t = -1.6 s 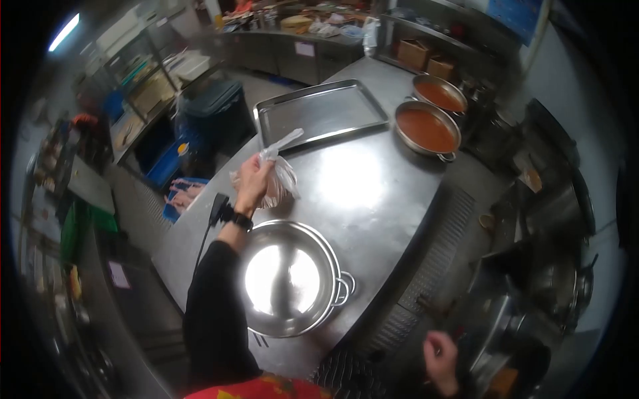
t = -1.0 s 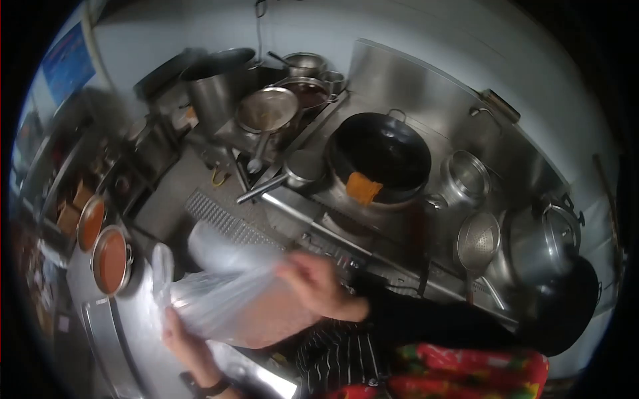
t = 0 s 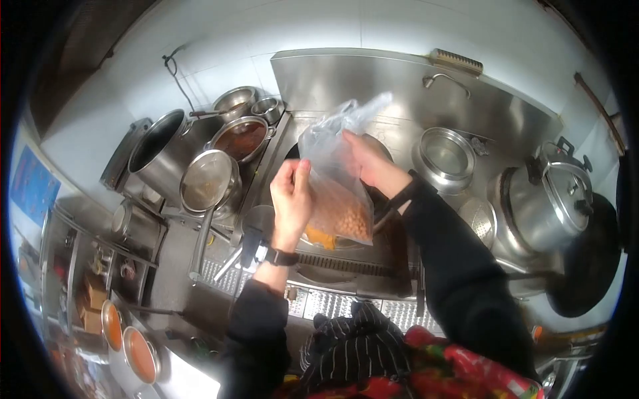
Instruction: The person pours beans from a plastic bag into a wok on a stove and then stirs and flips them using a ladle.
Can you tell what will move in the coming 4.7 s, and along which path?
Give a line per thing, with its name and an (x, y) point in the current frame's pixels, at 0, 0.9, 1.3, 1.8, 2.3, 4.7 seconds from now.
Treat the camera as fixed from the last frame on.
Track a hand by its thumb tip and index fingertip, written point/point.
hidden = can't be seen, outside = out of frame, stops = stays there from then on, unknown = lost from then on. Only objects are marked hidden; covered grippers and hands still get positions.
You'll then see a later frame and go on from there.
clear plastic bag: (334, 175) (334, 145) (326, 132) (333, 123) (319, 103) outside
beans: (342, 214) (331, 180) (344, 180) (336, 183) stops
left hand: (305, 162)/(308, 169) (325, 69)/(326, 76) (307, 50)/(303, 52) (322, 88)/(285, 53) (323, 102)/(290, 79) outside
right hand: (342, 133)/(337, 144) (359, 101)/(357, 116) (362, 100)/(360, 97) (350, 74)/(348, 70) (361, 89)/(357, 86) (405, 278)/(405, 272)

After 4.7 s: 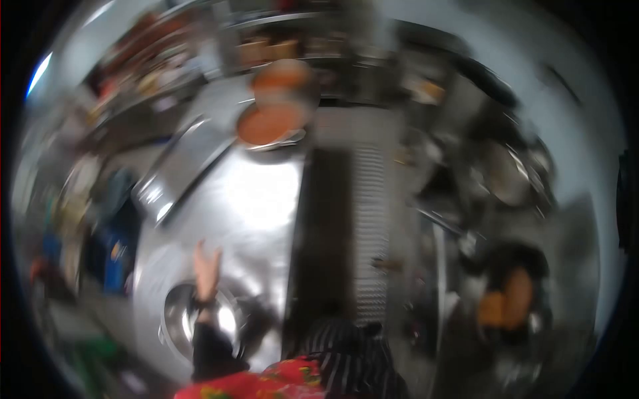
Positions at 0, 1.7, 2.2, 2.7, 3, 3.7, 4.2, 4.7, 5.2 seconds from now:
rectangular steel tray: (183, 170) hidden hidden hidden (271, 218) hidden hidden hidden (350, 238)
long steel ladle: hidden hidden hidden hidden (535, 349) (551, 321) (537, 345) (519, 349) (541, 316)
long-handled mesh strainer: (504, 175) (504, 175) (504, 175) (504, 175) (504, 175) (513, 179) (573, 232) (568, 201) (515, 184)

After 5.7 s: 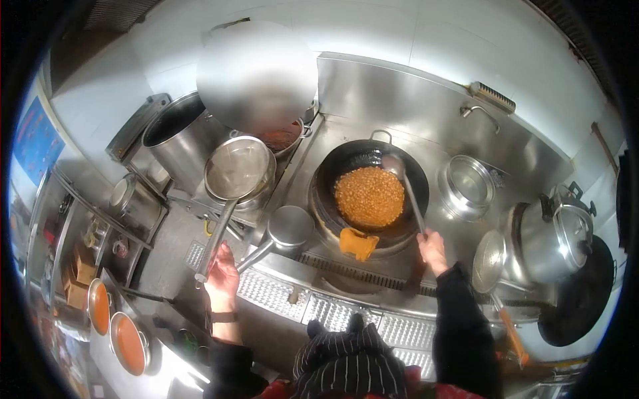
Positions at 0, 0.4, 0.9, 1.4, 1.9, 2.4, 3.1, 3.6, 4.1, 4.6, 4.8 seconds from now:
long steel ladle: (408, 192) (394, 236) (401, 247) (393, 194) (399, 228) (406, 238) (390, 205) (404, 206) (393, 238) (400, 228) (393, 206)
left hand: (212, 254)/(223, 244) (261, 292)/(262, 292) (295, 334)/(304, 334) (295, 372)/(294, 364) (280, 363)/(286, 359) (291, 357)/(288, 351) (299, 369)/(298, 361) (290, 383)/(292, 379) (289, 363)/(290, 363) stops
right hand: (421, 235)/(425, 230) (407, 277)/(406, 280) (438, 293)/(441, 279) (414, 236)/(419, 229) (412, 259)/(412, 262) (437, 295)/(441, 280) (413, 246)/(418, 235) (414, 248)/(415, 248) (408, 296)/(408, 289) (429, 270)/(430, 258) (419, 250)/(423, 239)

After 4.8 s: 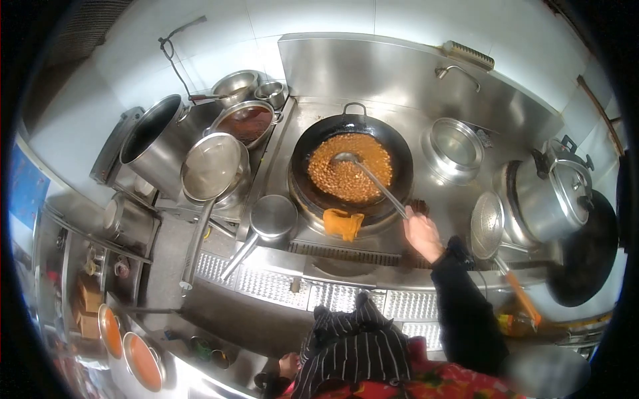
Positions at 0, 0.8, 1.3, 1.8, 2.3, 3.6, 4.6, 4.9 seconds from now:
long steel ladle: (373, 180) (377, 204) (392, 221) (379, 178) (383, 187) (368, 176) (387, 189) (391, 188)
left hand: (299, 358)/(301, 358) (303, 355)/(301, 352) (307, 340)/(304, 340) (308, 339)/(304, 340) (297, 368)/(292, 368) (295, 357)/(299, 359) stops
right hand: (407, 222)/(410, 211) (398, 246)/(399, 250) (430, 268)/(431, 256) (400, 219)/(403, 217) (395, 225)/(393, 227) (398, 218)/(403, 209) (393, 234)/(394, 231) (403, 240)/(406, 235)

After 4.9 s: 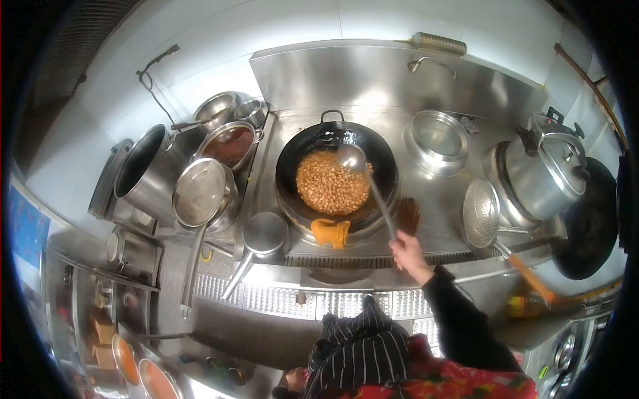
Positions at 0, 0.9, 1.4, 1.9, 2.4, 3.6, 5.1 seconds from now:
long steel ladle: (373, 192) (367, 200) (373, 186) (379, 207) (403, 239) (353, 176) (384, 223)
left hand: (304, 370)/(306, 371) (282, 344)/(285, 347) (321, 237)/(322, 245) (329, 224)/(331, 223) (325, 219)/(332, 218) (308, 243)/(309, 242) (323, 223)/(329, 226)
right hand: (392, 241)/(395, 235) (375, 242)/(376, 241) (381, 233)/(388, 227) (395, 268)/(400, 254) (439, 270)/(442, 267) (392, 203)/(393, 194) (433, 258)/(431, 243)

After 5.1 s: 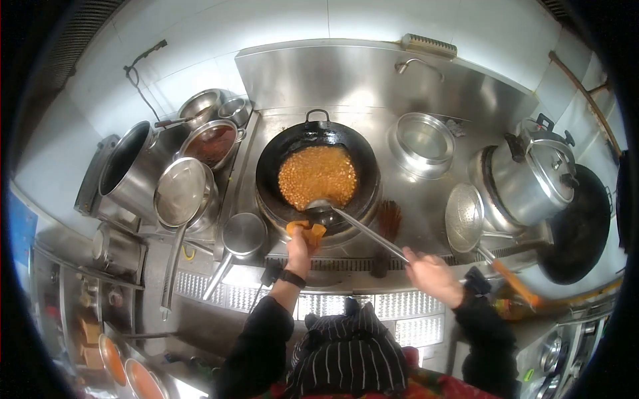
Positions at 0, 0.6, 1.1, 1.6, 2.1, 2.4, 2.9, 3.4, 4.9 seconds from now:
black wok: (316, 173) (316, 178) (315, 194) (315, 236) (314, 249) (314, 250) (314, 255) (315, 260) (305, 267)
long steel ladle: (361, 228) (342, 180) (384, 204) (399, 280) (363, 303) (346, 273) (357, 265) (369, 292) hidden
orange cloth: (307, 231) (307, 233) (317, 265) (310, 315) (310, 327) (308, 329) (320, 332) (323, 336) (309, 333)
beans: (316, 178) (315, 174) (318, 201) (312, 244) (315, 253) (309, 247) (315, 264) (310, 265) (313, 271)
left hand: (301, 226)/(307, 229) (306, 229)/(307, 226) (317, 263)/(315, 256) (308, 313)/(307, 307) (307, 327)/(308, 321) (305, 331)/(305, 325) (327, 337)/(322, 337) (330, 345)/(317, 337) unknown
right hand: (412, 265)/(410, 249) (379, 221)/(379, 207) (416, 271)/(420, 255) (467, 333)/(467, 313) (424, 351)/(422, 332) (401, 321)/(401, 304) (396, 311)/(395, 309) (425, 340)/(423, 324) unknown

